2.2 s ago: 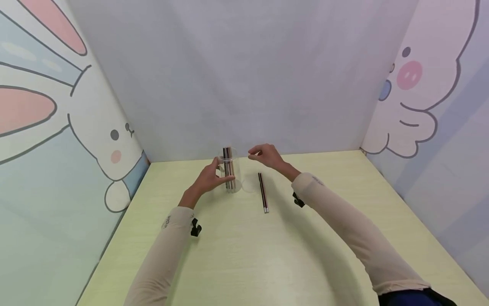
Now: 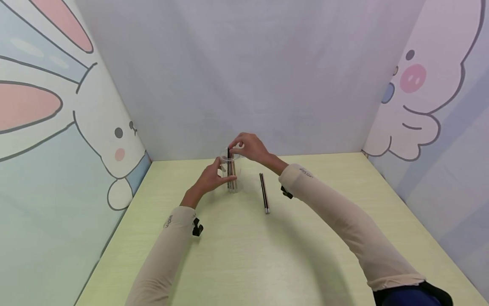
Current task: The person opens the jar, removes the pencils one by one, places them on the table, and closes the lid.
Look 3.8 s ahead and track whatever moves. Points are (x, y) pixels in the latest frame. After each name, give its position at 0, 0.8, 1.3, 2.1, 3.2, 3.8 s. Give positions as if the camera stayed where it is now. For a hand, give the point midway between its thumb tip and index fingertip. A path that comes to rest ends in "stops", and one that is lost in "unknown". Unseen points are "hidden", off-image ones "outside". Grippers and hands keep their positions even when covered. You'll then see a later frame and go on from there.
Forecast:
red striped pencil: hidden (230, 169) (229, 170) (229, 169) (229, 143) (236, 127)
right hand: (229, 150) (228, 152) (226, 153) (225, 153) (227, 122) (235, 100)

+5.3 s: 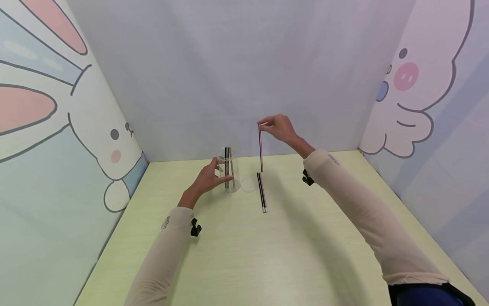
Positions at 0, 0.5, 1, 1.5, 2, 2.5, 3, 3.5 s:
red striped pencil: (261, 148) (267, 165) (267, 176) (267, 184) (265, 190) stops
right hand: (258, 125) (265, 143) (266, 152) (266, 161) (264, 170) (262, 173) stops

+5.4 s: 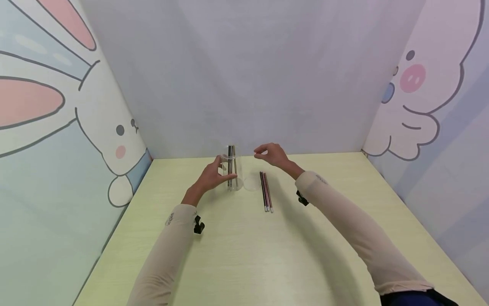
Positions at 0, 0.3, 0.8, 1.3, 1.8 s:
right hand: (255, 154) (249, 147) (238, 143) (232, 145) (231, 147)

